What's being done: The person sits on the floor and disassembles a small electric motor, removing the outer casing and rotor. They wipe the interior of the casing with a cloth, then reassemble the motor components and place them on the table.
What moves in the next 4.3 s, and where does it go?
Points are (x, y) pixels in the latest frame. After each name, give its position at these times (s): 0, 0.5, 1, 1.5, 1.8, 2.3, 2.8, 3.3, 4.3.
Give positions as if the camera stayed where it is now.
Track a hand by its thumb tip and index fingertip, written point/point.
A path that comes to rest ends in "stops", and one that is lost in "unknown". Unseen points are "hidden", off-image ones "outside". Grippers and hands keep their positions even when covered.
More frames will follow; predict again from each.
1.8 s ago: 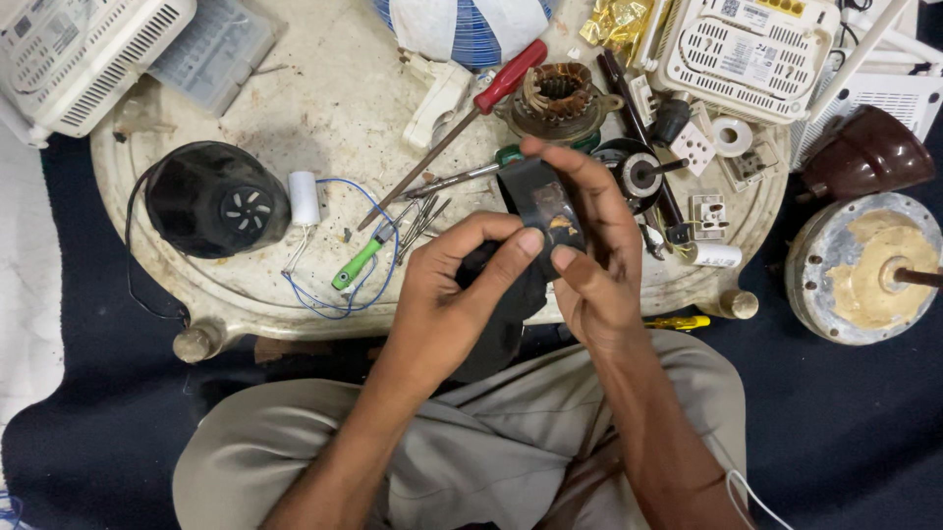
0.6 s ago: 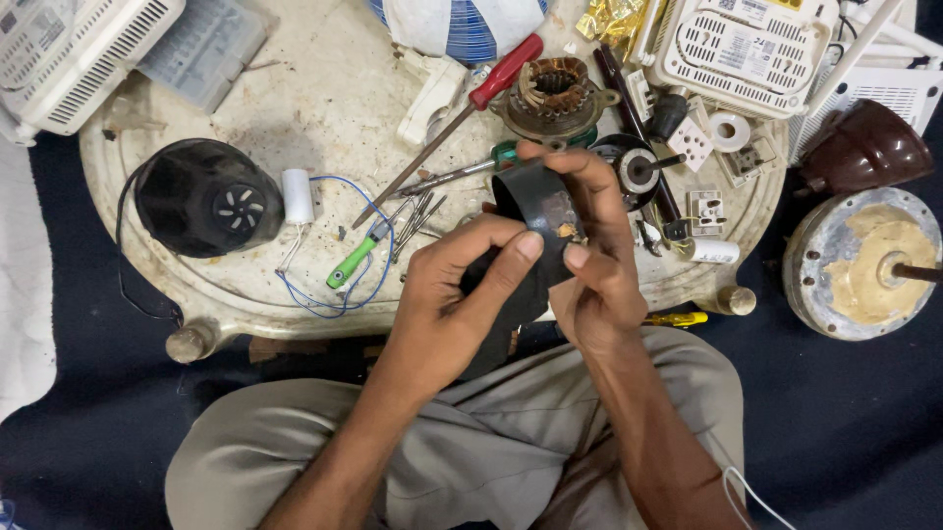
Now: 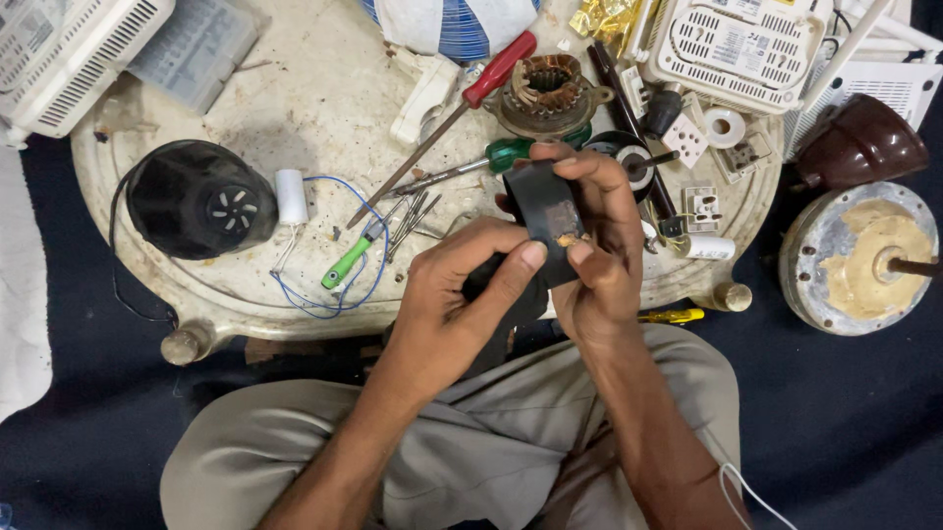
left hand: (535, 256)/(538, 252) (535, 254)/(535, 251) (532, 256)/(532, 249) (539, 262)/(537, 252) (527, 247)/(529, 240) (526, 257)/(536, 239) (538, 272)/(545, 252) (527, 260)/(536, 241) (533, 285)/(543, 260)
right hand: (573, 243)/(565, 168) (568, 239)/(562, 168) (560, 247)/(557, 177) (563, 246)/(573, 186) (560, 251)/(559, 179) (561, 250)/(564, 189) (568, 251)/(579, 203) (569, 255)/(559, 190) (570, 258)/(579, 213)

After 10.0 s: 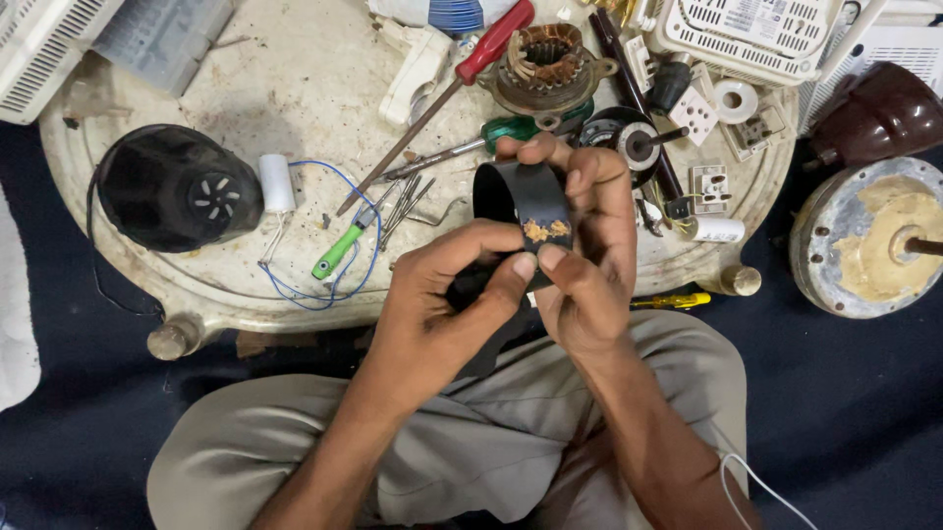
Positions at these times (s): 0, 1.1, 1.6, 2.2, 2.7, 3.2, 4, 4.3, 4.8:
black ring-shaped motor casing: (523, 215) (526, 212) (519, 209) (512, 198) (409, 140) (435, 152) (510, 183) (513, 182) (518, 187)
black cloth: (494, 336) (489, 330) (481, 326) (477, 316) (423, 270) (431, 278) (443, 268) (439, 269) (449, 278)
left hand: (526, 268)/(528, 254) (523, 266)/(531, 249) (510, 257)/(517, 250) (512, 248)/(513, 238) (423, 193)/(422, 183) (444, 204)/(447, 194) (494, 259)/(501, 236) (490, 260)/(501, 236) (500, 275)/(503, 248)
right hand: (549, 251)/(569, 191) (561, 240)/(572, 191) (537, 241)/(545, 200) (564, 189)/(560, 193) (514, 211)/(504, 192) (515, 215)/(509, 205) (542, 233)/(544, 154) (545, 236)/(549, 168) (545, 237)/(564, 177)

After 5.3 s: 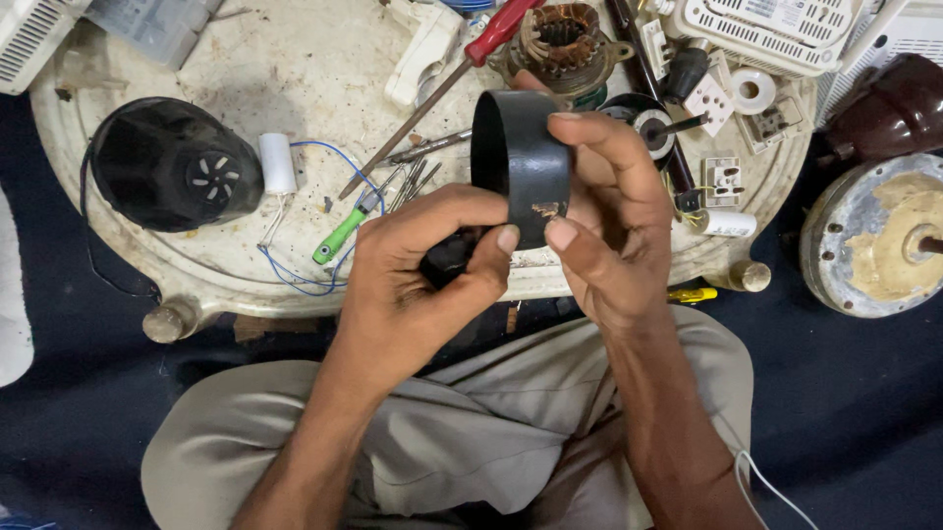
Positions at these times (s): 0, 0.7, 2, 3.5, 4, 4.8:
black ring-shaped motor casing: (522, 166) (529, 167) (532, 169) (526, 162) (517, 165) (502, 161)
left hand: (507, 245)/(505, 228) (510, 251)/(512, 226) (516, 249)/(518, 224) (507, 245)/(512, 220) (505, 237)/(507, 213) (501, 223)/(495, 209)
right hand: (555, 229)/(564, 127) (552, 228)/(581, 158) (547, 228)/(588, 154) (542, 210)/(574, 142) (557, 193)/(542, 170) (582, 170)/(581, 160)

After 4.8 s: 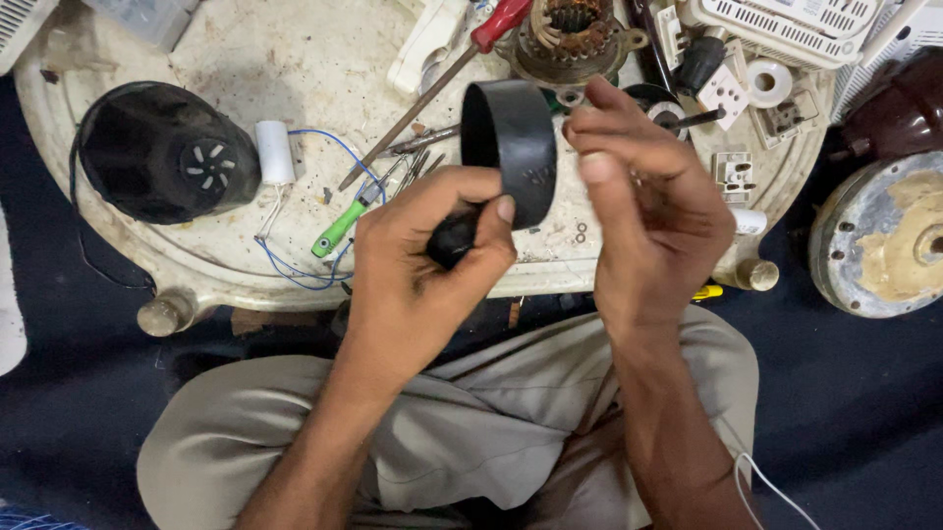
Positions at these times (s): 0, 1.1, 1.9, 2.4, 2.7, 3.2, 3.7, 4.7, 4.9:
black ring-shaped motor casing: (510, 150) (452, 115) (534, 155) (537, 156) (545, 154) (549, 153) (545, 151) (559, 152) (558, 149)
black cloth: (454, 238) (429, 261) (476, 293) (475, 294) (462, 255) (470, 255) (467, 251) (481, 259) (481, 259)
left hand: (508, 214)/(501, 200) (459, 166)/(462, 151) (510, 221)/(521, 202) (519, 231)/(532, 208) (531, 242)/(544, 214) (532, 245)/(548, 215) (530, 240)/(537, 218) (531, 267)/(544, 224) (533, 262)/(543, 217)
right hand: (592, 161)/(591, 150) (542, 187)/(529, 204) (555, 231)/(571, 87) (560, 233)/(582, 91) (569, 226)/(594, 115) (575, 222)/(607, 119) (577, 226)/(604, 129) (584, 215)/(622, 139) (587, 214)/(627, 131)

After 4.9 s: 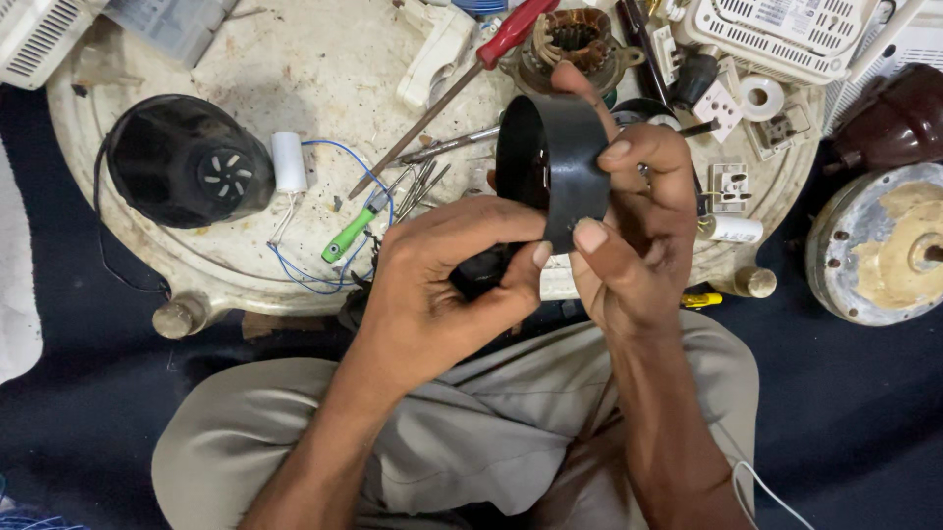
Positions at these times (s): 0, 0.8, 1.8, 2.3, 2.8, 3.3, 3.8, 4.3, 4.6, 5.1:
black ring-shaped motor casing: (553, 171) (545, 173) (550, 172) (543, 170) (542, 170) (544, 169) (521, 152) (507, 149) (504, 149) (476, 139)
black cloth: (482, 272) (477, 270) (472, 272) (463, 271) (461, 274) (462, 273) (461, 288) (459, 287) (459, 286) (449, 281)
left hand: (531, 275)/(540, 233) (533, 265)/(537, 233) (527, 266)/(538, 242) (520, 260)/(523, 236) (519, 266)/(525, 238) (517, 266)/(523, 242) (498, 224)/(508, 209) (489, 213)/(495, 195) (485, 210)/(494, 192) (467, 196)/(474, 177)
right hand: (580, 230)/(615, 154) (557, 242)/(602, 167) (573, 227)/(598, 162) (568, 231)/(590, 163) (575, 236)/(589, 164) (578, 227)/(595, 162) (599, 209)/(599, 213) (604, 198)/(577, 221) (599, 185)/(566, 175) (567, 166)/(553, 151)

